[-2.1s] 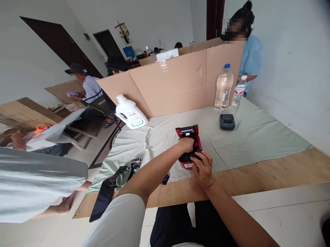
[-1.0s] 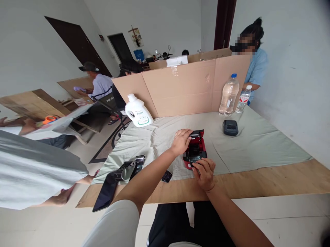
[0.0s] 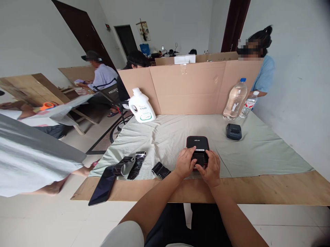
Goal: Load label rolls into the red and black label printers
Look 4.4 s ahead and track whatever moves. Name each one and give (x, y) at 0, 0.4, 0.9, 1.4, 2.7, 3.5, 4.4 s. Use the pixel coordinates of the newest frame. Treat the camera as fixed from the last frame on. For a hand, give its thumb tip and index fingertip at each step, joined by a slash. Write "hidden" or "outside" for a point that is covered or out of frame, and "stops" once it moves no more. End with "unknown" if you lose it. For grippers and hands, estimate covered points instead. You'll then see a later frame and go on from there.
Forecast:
red and black label printer: (198, 151) (198, 152) (191, 146) (158, 130) stops
small black label printer: (234, 132) (234, 132) (234, 132) (234, 132) (197, 151) (196, 153) (197, 154)
left hand: (197, 159)/(196, 147) (195, 158)/(195, 147) (185, 145)/(180, 138) (154, 129)/(153, 124) (189, 155)/(191, 151) (190, 153)/(189, 152) (192, 152)/(194, 140)
right hand: (196, 165)/(206, 151) (200, 167)/(205, 152) (196, 148)/(200, 139) (158, 128)/(163, 123) (195, 157)/(205, 146) (196, 160)/(200, 151) (196, 160)/(200, 149)

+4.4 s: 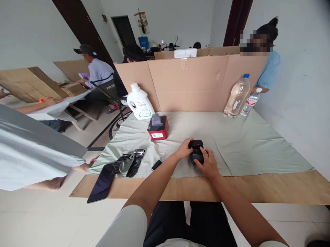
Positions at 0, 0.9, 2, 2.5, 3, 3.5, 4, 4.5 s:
small black label roll with short strip: (156, 165) (156, 165) (156, 165) (156, 165) (184, 171) (197, 146) (197, 147) (196, 153)
white label roll with dark tail: hidden hidden (165, 146) (145, 173) hidden hidden hidden (141, 175)
left hand: (192, 150)/(194, 138) (199, 150)/(199, 146) (167, 150)/(168, 145) (151, 174)/(148, 167) (181, 167)/(182, 160) (196, 148)/(196, 143) (194, 141)/(195, 142) (190, 137)/(192, 137)
right hand: (196, 159)/(200, 148) (198, 157)/(200, 151) (197, 159)/(201, 150) (196, 160)/(200, 149) (194, 162)/(199, 150) (202, 157)/(198, 153) (201, 157)/(198, 151) (196, 161)/(199, 154)

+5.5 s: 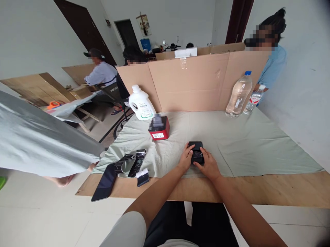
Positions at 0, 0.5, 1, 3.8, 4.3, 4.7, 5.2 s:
red and black label printer: (159, 128) (159, 128) (159, 128) (196, 148) stops
small black label printer: (196, 153) (196, 151) (194, 150) (236, 128) stops
left hand: (192, 150)/(194, 146) (197, 158)/(196, 147) (182, 149)/(185, 144) (187, 150)/(184, 141) (186, 151)/(190, 141) (186, 152)/(190, 143) (189, 145)/(188, 131)
right hand: (195, 161)/(200, 147) (195, 161)/(199, 149) (187, 159)/(195, 146) unknown

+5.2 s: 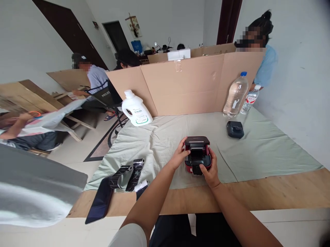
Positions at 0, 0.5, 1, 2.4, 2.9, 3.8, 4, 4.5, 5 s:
black label roll with long strip: (197, 159) (197, 160) (196, 155) (149, 167) stops
black label roll with glossy strip: (136, 174) (136, 174) (136, 174) (135, 175) (163, 168) (196, 153) (197, 154) (197, 159) hidden
left hand: (189, 151)/(187, 137) (193, 147)/(197, 146) (196, 153)/(199, 151) (141, 166)/(143, 159) (157, 173)/(165, 164) (198, 153)/(199, 150) (196, 147)/(201, 147) (193, 139)/(194, 133) (194, 160)/(195, 153)
right hand: (201, 164)/(210, 150) (203, 164)/(208, 151) (205, 163)/(208, 152) (205, 163)/(207, 152) (203, 164)/(208, 154) (202, 166)/(199, 163) (202, 166)/(200, 163) (202, 169)/(201, 165) (199, 167)/(205, 155)

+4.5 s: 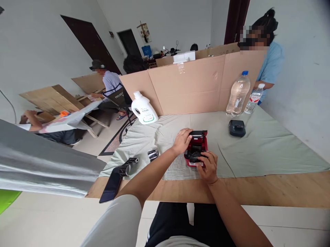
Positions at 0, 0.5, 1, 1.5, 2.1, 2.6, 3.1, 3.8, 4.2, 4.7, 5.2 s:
red and black label printer: (196, 149) (197, 149) (197, 149) (182, 136) (158, 129) stops
small black label printer: (237, 128) (237, 128) (237, 128) (237, 128) (237, 128) (235, 126) (217, 142) (193, 157) stops
left hand: (192, 135)/(194, 130) (192, 154)/(194, 148) (190, 152)/(191, 146) (173, 135)/(173, 131) (151, 128)/(152, 127) (200, 167)/(202, 156) (199, 179)/(204, 171) (185, 159)/(187, 154) (187, 154)/(188, 147) stops
right hand: (199, 162)/(198, 159) (196, 160)/(202, 149) (195, 161)/(204, 148) (180, 143)/(186, 134) (160, 136)/(166, 128) (228, 128)/(240, 123) (214, 148)/(225, 137) (189, 167)/(194, 155) (189, 168)/(192, 156) (192, 160)/(193, 156) (192, 160)/(192, 155)

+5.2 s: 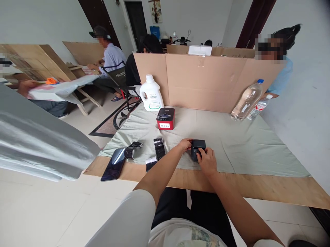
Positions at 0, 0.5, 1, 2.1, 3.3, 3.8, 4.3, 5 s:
small black label roll with short strip: hidden (198, 147) (199, 147) (139, 158) hidden (141, 159) stops
white label roll with dark tail: (151, 163) (151, 163) (151, 163) (151, 163) (204, 145) (200, 144) stops
left hand: (192, 147)/(194, 139) (192, 148)/(193, 141) (199, 146)/(201, 145) (142, 157)/(147, 151) (204, 151)/(205, 150) (199, 145)/(199, 143) (199, 145)/(199, 144) (198, 138)/(200, 137)
right hand: (198, 153)/(199, 148) (204, 145)/(203, 134) (209, 150)/(207, 148) (208, 150)/(207, 149) (206, 157)/(203, 149) (204, 153)/(201, 151) stops

